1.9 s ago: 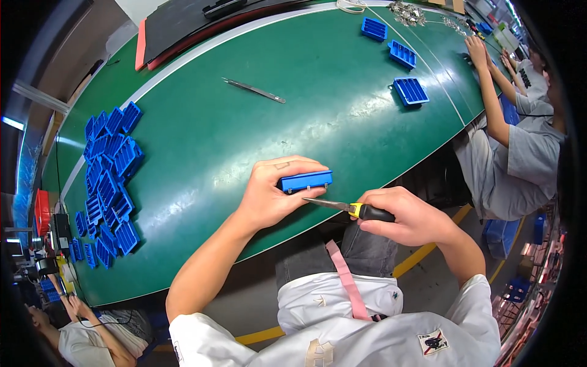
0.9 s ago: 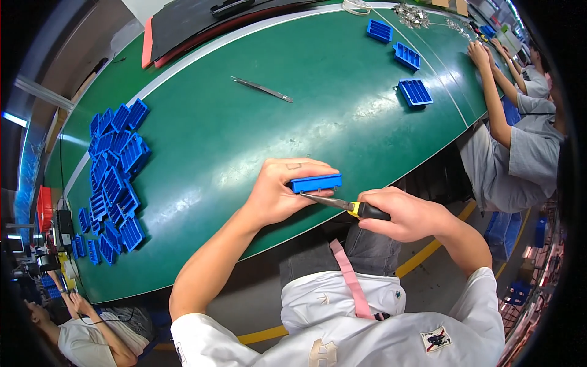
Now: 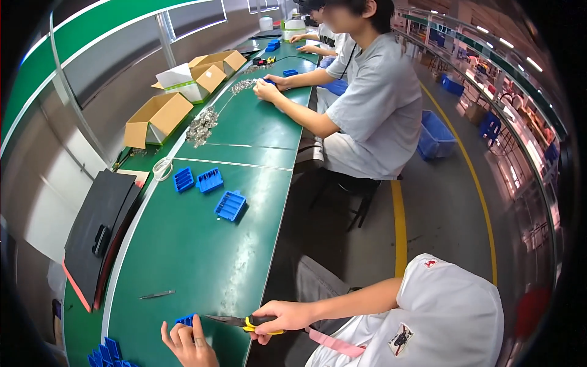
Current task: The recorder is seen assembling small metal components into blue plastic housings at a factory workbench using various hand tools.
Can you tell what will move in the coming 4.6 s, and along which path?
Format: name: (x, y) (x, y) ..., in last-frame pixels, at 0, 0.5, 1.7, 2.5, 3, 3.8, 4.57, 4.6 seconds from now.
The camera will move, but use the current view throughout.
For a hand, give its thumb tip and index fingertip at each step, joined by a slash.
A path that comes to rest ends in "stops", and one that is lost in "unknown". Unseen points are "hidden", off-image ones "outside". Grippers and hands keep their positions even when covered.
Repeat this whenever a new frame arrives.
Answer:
blue plastic battery housing: (186, 321) (197, 330) (204, 328) (280, 355) (270, 354) stops
yellow and black needle-nose pliers: (249, 323) (252, 322) (256, 305) (222, 272) stops
left hand: (202, 335)/(201, 319) (192, 333)/(192, 340) (218, 329)/(204, 315) outside/(269, 362) (274, 361)/(261, 362) (259, 360)/(252, 353) (262, 364)/(258, 353) outside/(259, 353)
right hand: (257, 331)/(253, 336) (259, 330)/(256, 334) (271, 314)/(263, 305) (292, 343)/(275, 345) (273, 358)/(259, 347) (269, 361)/(261, 348) (268, 360)/(261, 354) (271, 362)/(263, 356)

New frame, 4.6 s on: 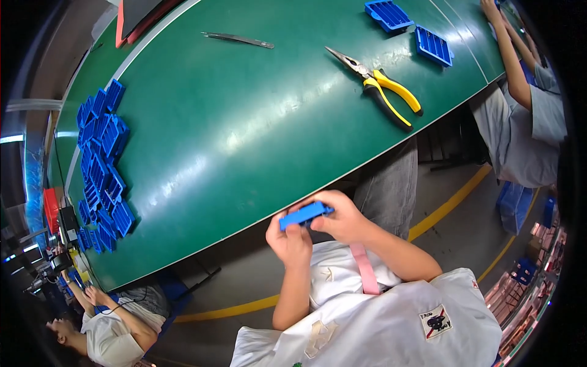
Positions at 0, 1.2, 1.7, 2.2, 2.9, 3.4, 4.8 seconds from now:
blue plastic battery housing: (305, 216) (307, 219) (311, 228) (315, 232) (302, 213) (303, 219) (308, 227)
left hand: (289, 228)/(290, 199) (287, 231)/(298, 211) (281, 225)/(305, 223) (312, 245)/(302, 229) (299, 235)/(265, 203) (296, 233)/(276, 202) (299, 219)/(305, 212)
right hand: (303, 226)/(299, 210) (309, 216)/(304, 206) (315, 213)/(309, 224) (336, 220)/(330, 189) (302, 225)/(295, 195) (301, 232)/(296, 202) (312, 213)/(306, 214)

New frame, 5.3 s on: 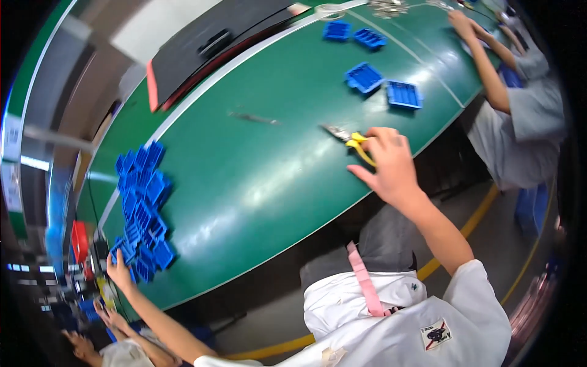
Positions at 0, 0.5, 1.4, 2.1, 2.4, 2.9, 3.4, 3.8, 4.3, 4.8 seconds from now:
yellow and black needle-nose pliers: (354, 140) (407, 167) (368, 211) (372, 203) (373, 202) (376, 209) (369, 214) (362, 207) (366, 211) (360, 215)
blue plastic battery housing: (364, 78) (364, 78) (308, 172) (314, 177) (314, 178) (318, 186) (319, 180) stops
left hand: (118, 250)/(114, 249) (293, 134)/(288, 105) (324, 183)/(325, 157) (327, 189)/(330, 172) (327, 190)/(331, 172) (331, 198)/(336, 181) (332, 193)/(334, 175) (327, 190)/(334, 173) (329, 192)/(337, 175) (333, 191)/(336, 173)
right hand: (357, 168)/(369, 149) (405, 182)/(399, 178) (373, 226)/(363, 221) (379, 218)/(373, 212) (383, 215)/(376, 212) (380, 228)/(387, 218) (375, 231)/(375, 220) (368, 223)/(369, 212) (370, 228)/(379, 221) (366, 230)/(363, 222)

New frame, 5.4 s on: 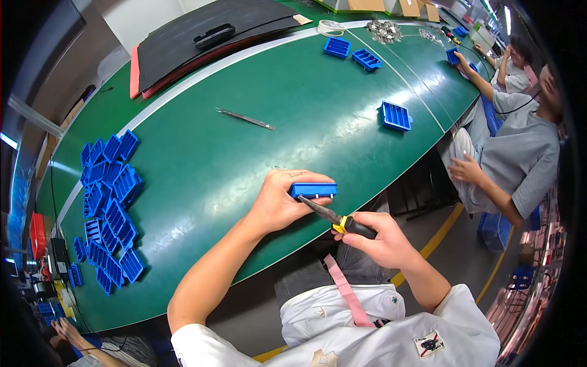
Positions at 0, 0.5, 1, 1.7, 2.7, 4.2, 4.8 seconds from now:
yellow and black needle-nose pliers: (341, 223) (341, 226) (357, 228) (294, 176) (294, 176) hidden hidden
blue plastic battery housing: (314, 190) (312, 191) (281, 167) (232, 130) (237, 139) (245, 156) (266, 159)
metal tweezers: (247, 118) (247, 118) (247, 118) (246, 119) (354, 122) (323, 232) (365, 223)
left hand: (327, 201)/(330, 183) (326, 204)/(329, 186) (296, 190)/(316, 178) (230, 139)/(230, 125) (236, 150)/(234, 124) (249, 158)/(252, 141) (276, 162)/(272, 143)
right hand: (347, 239)/(342, 230) (344, 244)/(344, 236) (359, 240)/(349, 233) (259, 126)/(268, 118) (349, 150)/(344, 151) (332, 249)/(329, 253) (353, 243)/(353, 237)

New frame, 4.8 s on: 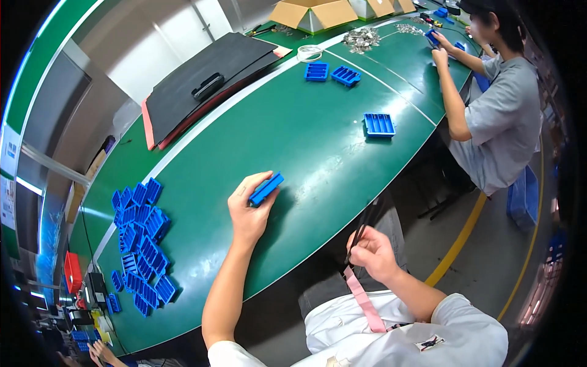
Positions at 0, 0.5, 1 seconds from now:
blue plastic battery housing: (266, 189) (276, 193) (331, 294)
metal tweezers: (360, 231) (347, 172) (313, 158)
left hand: (276, 190)/(268, 175) (276, 196)/(281, 182) (316, 305)/(316, 268)
right hand: (353, 251)/(353, 246) (332, 169)/(343, 179) (349, 284)/(337, 279)

